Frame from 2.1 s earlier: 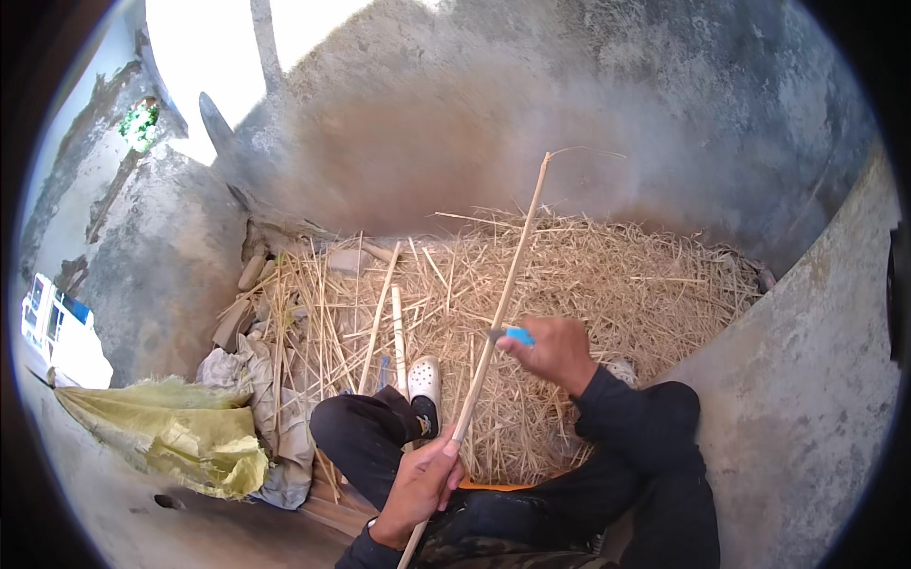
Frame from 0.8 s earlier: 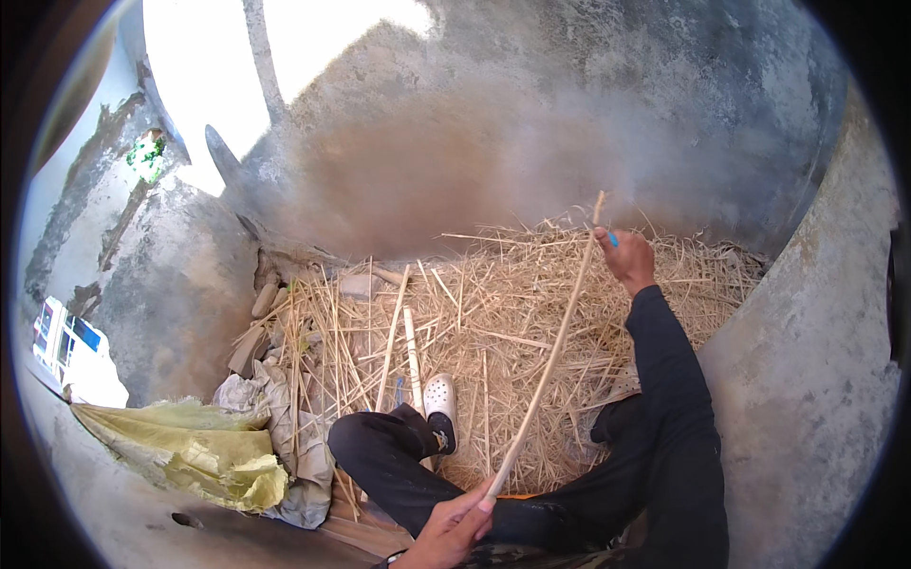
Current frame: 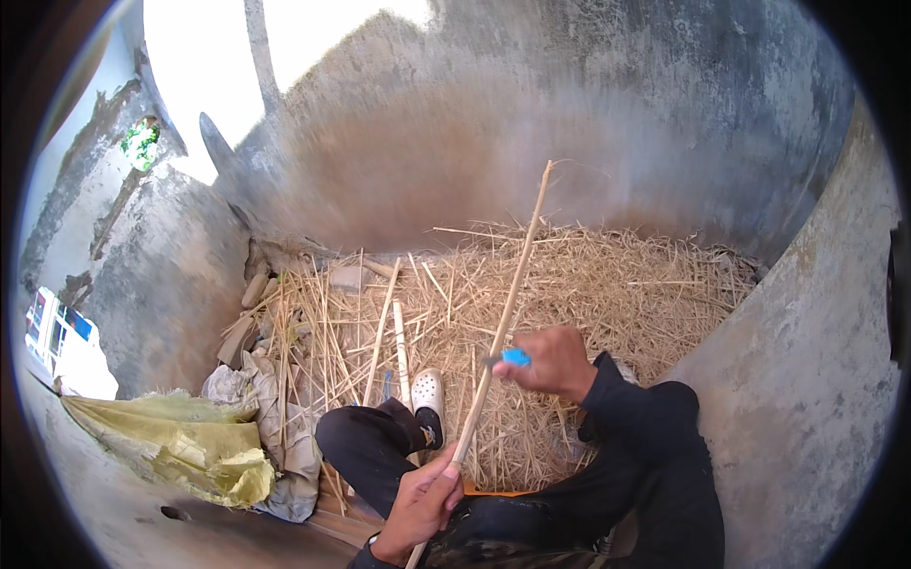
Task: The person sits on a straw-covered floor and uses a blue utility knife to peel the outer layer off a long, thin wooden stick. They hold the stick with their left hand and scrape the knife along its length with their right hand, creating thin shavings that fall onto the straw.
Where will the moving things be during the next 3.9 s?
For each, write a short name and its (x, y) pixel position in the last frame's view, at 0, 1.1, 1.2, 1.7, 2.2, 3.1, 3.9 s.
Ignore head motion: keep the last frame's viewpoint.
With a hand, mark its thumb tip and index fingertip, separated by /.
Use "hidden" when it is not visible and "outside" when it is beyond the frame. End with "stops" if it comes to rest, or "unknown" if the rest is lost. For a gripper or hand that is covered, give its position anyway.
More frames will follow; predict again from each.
long thin wooden stick: (494, 356) (516, 371) (512, 367) (533, 363) (562, 378) (484, 359) (498, 350)
blue utility knife: (514, 357) (549, 309) (552, 295) (595, 241) (639, 226) (518, 351) (537, 329)
left hand: (453, 467)/(462, 440) (464, 502)/(473, 474) (458, 503)/(464, 472) (471, 505)/(482, 478) (488, 514)/(503, 499) (436, 461)/(470, 451) (444, 461)/(478, 459)
right hand: (495, 363)/(530, 354) (531, 315)/(555, 320) (532, 302)/(562, 306) (576, 240)/(596, 249) (626, 217)/(643, 238) (494, 367)/(533, 360) (510, 347)/(554, 331)

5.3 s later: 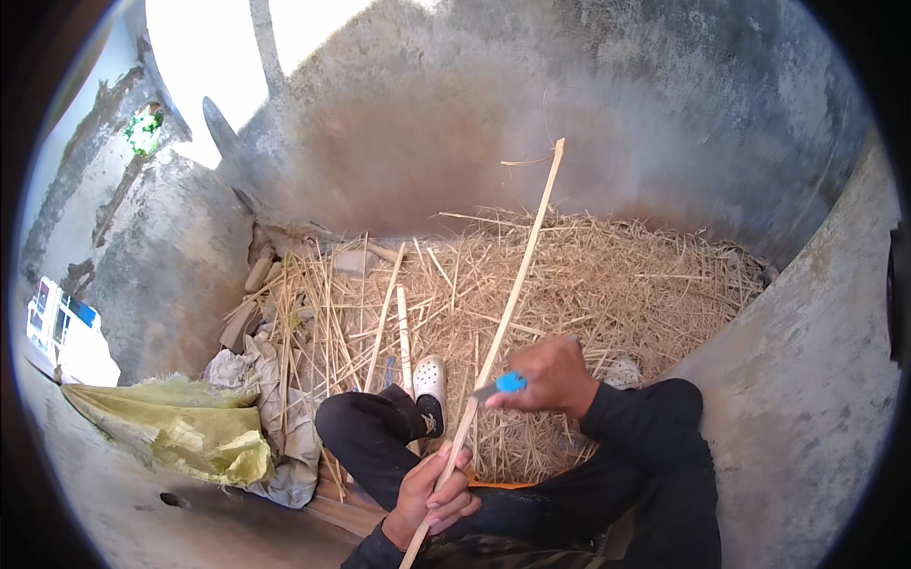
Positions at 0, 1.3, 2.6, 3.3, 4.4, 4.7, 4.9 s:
long thin wooden stick: (495, 344) (479, 348) (485, 338) (493, 346) (505, 338) (510, 335) (518, 338)
blue utility knife: (508, 383) (521, 341) (510, 375) (508, 378) (592, 279) (557, 302) (543, 337)
left hand: (440, 444)/(459, 463) (432, 443)/(456, 462) (430, 447)/(452, 468) (448, 452)/(462, 472) (438, 463)/(459, 485) (444, 465)/(464, 485) (449, 468)/(467, 490)
right hand: (486, 394)/(526, 374) (498, 358)/(544, 343) (485, 395)/(530, 378) (484, 388)/(531, 372) (569, 266)/(582, 284) (523, 330)/(558, 334) (518, 355)/(557, 343)

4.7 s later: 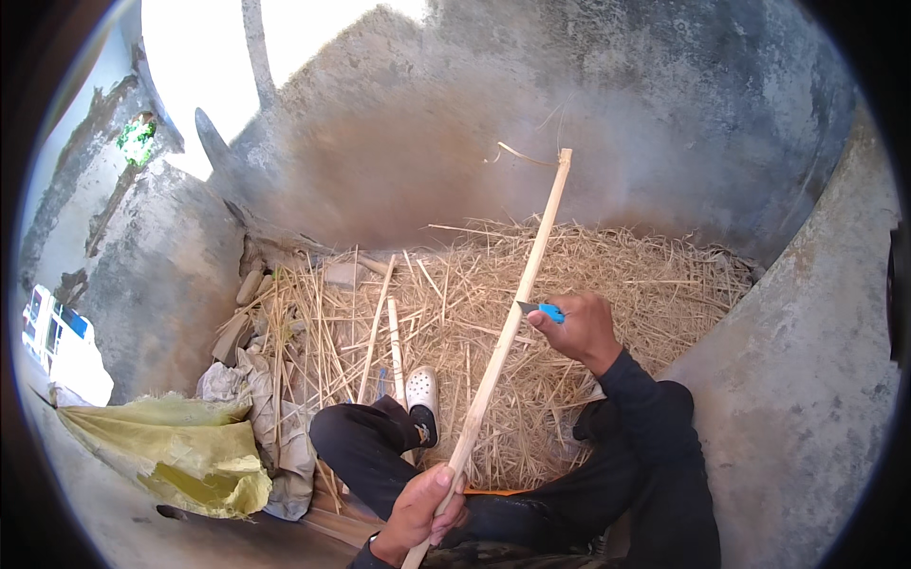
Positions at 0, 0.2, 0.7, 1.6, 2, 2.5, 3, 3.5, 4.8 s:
long thin wooden stick: (504, 344) (511, 347) (543, 371) (517, 350) (514, 355) (536, 359) (560, 369) (480, 346) (504, 349)
blue utility knife: (549, 312) (536, 346) (617, 243) (579, 267) (558, 295) (605, 244) (645, 223) (518, 336) (558, 288)
left hand: (442, 473)/(462, 492) (447, 475)/(465, 496) (468, 506)/(484, 519) (443, 484)/(460, 507) (446, 489)/(460, 507) (452, 504)/(465, 523) (474, 519)/(480, 535) (434, 466)/(450, 482) (446, 478)/(462, 493)
right hand: (516, 339)/(551, 343) (512, 363)/(550, 351) (602, 231)/(611, 250) (559, 275)/(578, 289) (554, 285)/(566, 292) (586, 256)/(607, 260) (650, 212)/(653, 233) (505, 340)/(534, 336) (528, 307)/(561, 318)

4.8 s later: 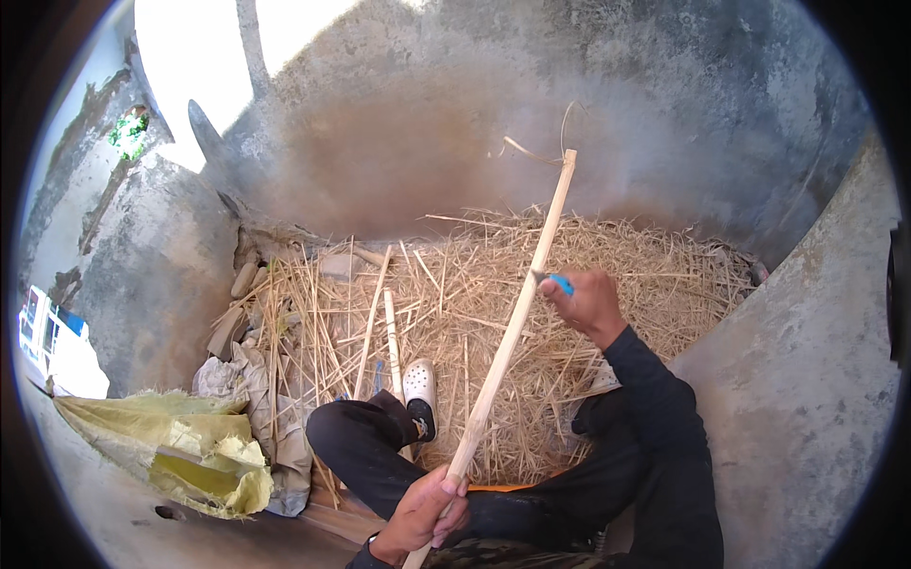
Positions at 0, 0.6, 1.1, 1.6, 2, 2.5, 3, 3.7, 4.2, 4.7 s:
long thin wooden stick: (507, 347) (505, 359) (531, 359) (531, 368) (600, 392) (497, 341) (496, 349) (489, 347) (496, 355) (552, 380)
blue utility knife: (561, 283) (562, 284) (605, 253) (604, 243) (680, 240) (522, 367) (542, 306) (522, 346) (522, 342) (638, 231)
left hand: (448, 480)/(464, 495) (450, 501)/(463, 514) (461, 508)/(472, 520) (468, 511)/(476, 517) (484, 545)/(493, 542) (458, 468)/(471, 473) (456, 475)/(466, 485) (455, 476)/(463, 483) (463, 482)/(468, 486) (482, 520)/(485, 516)
right hand: (530, 303)/(563, 313) (542, 290)/(563, 300) (583, 247)/(588, 266) (580, 246)/(599, 260) (668, 212)/(667, 243) (504, 374)/(541, 356) (514, 332)/(555, 324) (498, 364)/(538, 351) (509, 339)/(543, 340) (609, 225)/(613, 247)

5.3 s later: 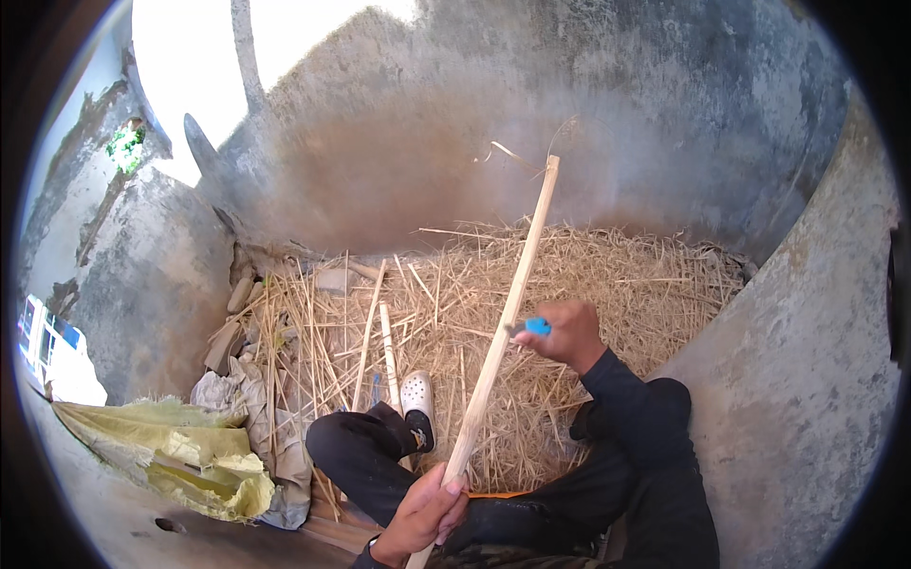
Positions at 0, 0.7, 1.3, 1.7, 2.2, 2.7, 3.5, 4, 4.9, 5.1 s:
long thin wooden stick: (495, 354) (494, 359) (510, 367) (493, 366) (480, 369) (501, 379) (515, 375) (518, 381) (477, 360) (492, 371)
blue utility knife: (535, 327) (539, 311) (572, 274) (542, 308) (506, 381) (554, 298) (579, 278) (585, 263) (514, 354) (529, 318)
left hand: (455, 484)/(467, 494) (455, 488)/(467, 496) (459, 503)/(467, 510) (460, 498)/(464, 502) (452, 496)/(459, 499) (469, 507)/(468, 507) (465, 512)/(471, 518) (466, 526)/(472, 523) (451, 474)/(457, 446) (452, 482)/(458, 449)
right hand: (516, 326)/(550, 324) (523, 311)/(554, 315) (541, 288)/(558, 305) (522, 315)/(552, 322) (488, 385)/(522, 377) (529, 305)/(553, 315) (556, 278)/(573, 299) (569, 255)/(571, 271) (505, 345)/(531, 347) (495, 343)/(526, 343)

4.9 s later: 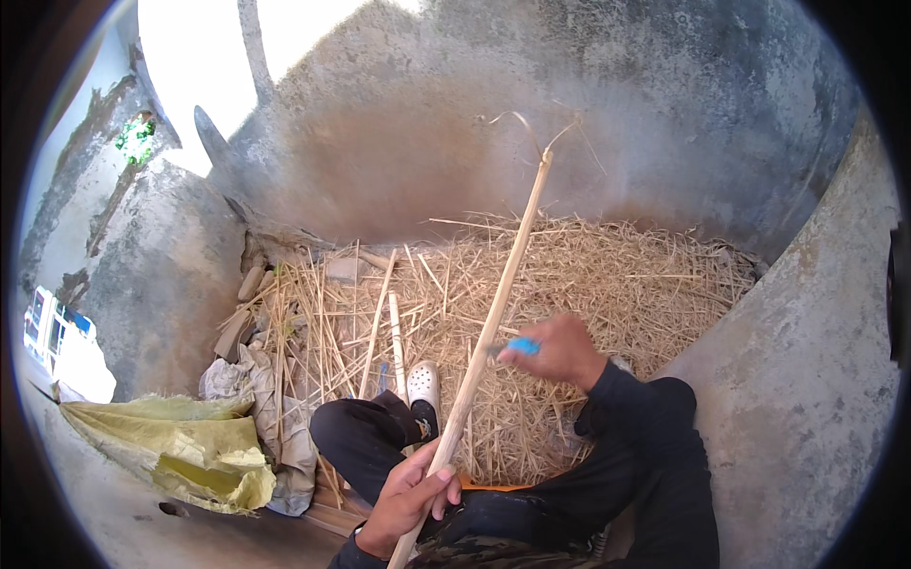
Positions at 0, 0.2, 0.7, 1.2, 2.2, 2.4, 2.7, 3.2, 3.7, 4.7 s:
long thin wooden stick: (483, 350) (497, 362) (498, 362) (501, 363) (507, 366) (532, 369) (562, 379) (505, 363) (509, 356) (502, 360)
blue utility knife: (521, 346) (537, 309) (521, 344) (533, 321) (559, 287) (600, 249) (643, 229) (572, 301) (531, 353) (532, 352)
left hand: (451, 464)/(458, 436) (451, 473)/(460, 439) (460, 478)/(461, 443) (466, 488)/(464, 451) (463, 499)/(465, 460) (471, 511)/(477, 471) (485, 519)/(492, 482) (469, 488)/(469, 448) (467, 489)/(462, 444) (460, 496)/(459, 450)
right hand: (512, 336)/(539, 339) (502, 334)/(534, 335) (505, 345)/(536, 343) (519, 315)/(550, 328) (544, 287)/(573, 303) (582, 244)/(605, 262) (625, 219)/(640, 234) (549, 295)/(578, 317) (514, 352)/(550, 348) (517, 348)/(550, 346)

